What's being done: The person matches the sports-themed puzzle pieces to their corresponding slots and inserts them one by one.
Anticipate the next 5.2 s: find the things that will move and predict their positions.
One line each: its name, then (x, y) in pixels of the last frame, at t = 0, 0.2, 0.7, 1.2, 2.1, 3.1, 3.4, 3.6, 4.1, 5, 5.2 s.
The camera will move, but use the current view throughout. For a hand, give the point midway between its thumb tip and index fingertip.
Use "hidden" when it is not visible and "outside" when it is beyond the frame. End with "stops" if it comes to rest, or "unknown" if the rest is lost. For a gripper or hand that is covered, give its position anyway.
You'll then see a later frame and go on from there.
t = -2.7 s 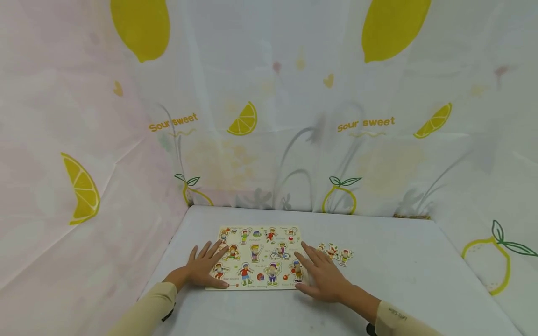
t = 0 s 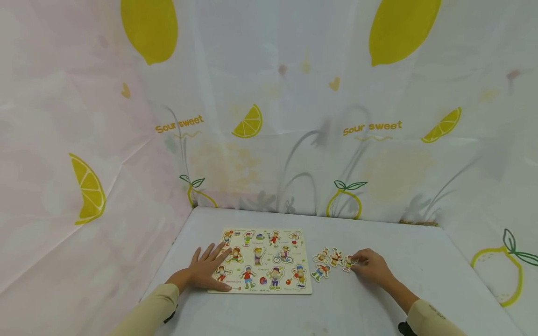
puzzle piece of child in green shirt: (348, 263) (348, 263) (347, 264) (347, 263) (335, 244) (299, 246) (291, 244) (286, 248) (275, 242) (248, 239) (247, 238)
right hand: (347, 266) (345, 267) (340, 264) (342, 263) (327, 243) (290, 246) (283, 245) (278, 248) (267, 242) (241, 240) (240, 240)

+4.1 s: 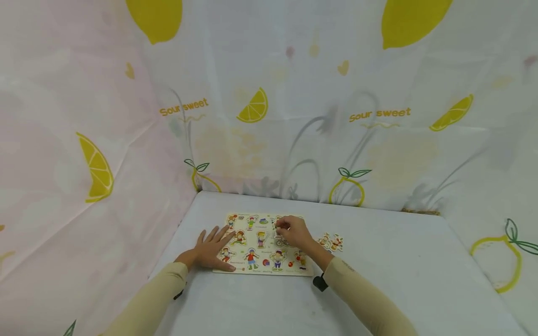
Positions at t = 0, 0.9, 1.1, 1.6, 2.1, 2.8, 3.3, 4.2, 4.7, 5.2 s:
puzzle piece of child in green shirt: (279, 228) (252, 225) stops
right hand: (271, 228) (245, 226) (244, 226) (244, 226) (244, 226) (237, 222) (243, 216) (285, 234) (307, 236) (320, 243)

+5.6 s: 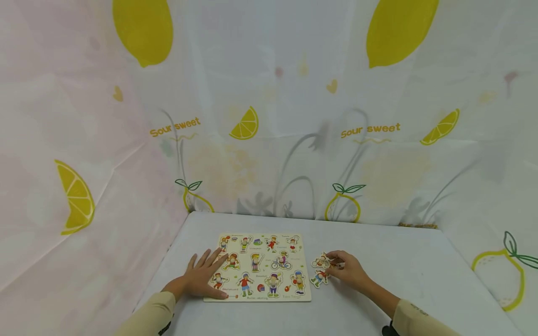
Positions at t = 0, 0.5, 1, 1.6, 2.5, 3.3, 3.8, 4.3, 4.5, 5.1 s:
puzzle piece of soccer player in red: (334, 263) (333, 261) (334, 261) (336, 257) (314, 232) (301, 243) (284, 241) (273, 241) stops
right hand: (322, 265) (326, 262) (328, 264) (331, 258) (308, 234) (299, 245) (283, 244) (274, 244) (270, 243) (267, 244)

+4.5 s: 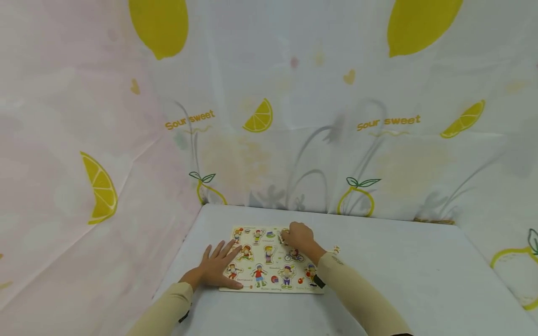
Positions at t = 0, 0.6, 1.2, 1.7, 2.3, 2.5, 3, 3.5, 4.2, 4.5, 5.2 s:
right hand: (284, 236) (279, 237) (278, 234) (280, 235) (311, 237) (319, 241) (334, 252) (337, 253) (335, 246) (334, 252) (330, 254)

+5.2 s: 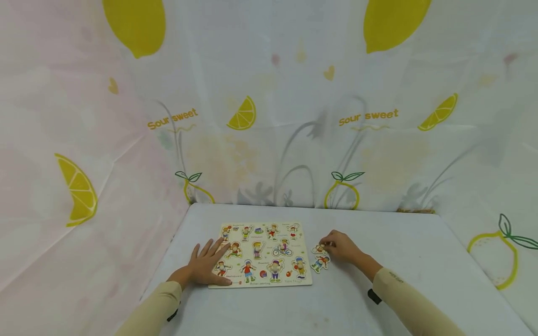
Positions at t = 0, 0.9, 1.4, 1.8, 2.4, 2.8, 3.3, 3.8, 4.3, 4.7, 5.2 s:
puzzle piece of child in white shirt and red shorts: (321, 248) (328, 242) (324, 241) (317, 239) (302, 233) (294, 233) stops
right hand: (317, 247) (326, 245) (321, 243) (314, 240) (297, 234) (291, 234) stops

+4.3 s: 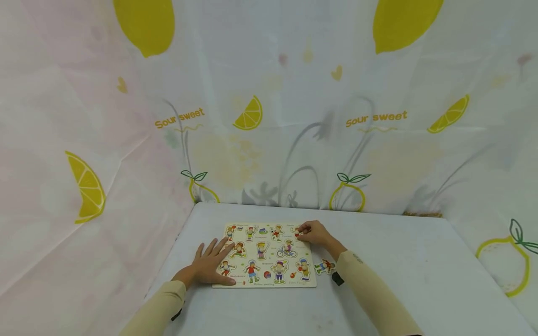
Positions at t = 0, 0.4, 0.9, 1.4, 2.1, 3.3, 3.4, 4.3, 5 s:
puzzle piece of skater in red shirt and blue pants: (324, 267) (324, 267) (324, 267) (324, 267) (324, 267) (324, 267) (324, 267) (324, 266) (328, 236)
right hand: (294, 236) (294, 236) (294, 234) (296, 230) (317, 238) (326, 258) (325, 259) (321, 269) (323, 240)

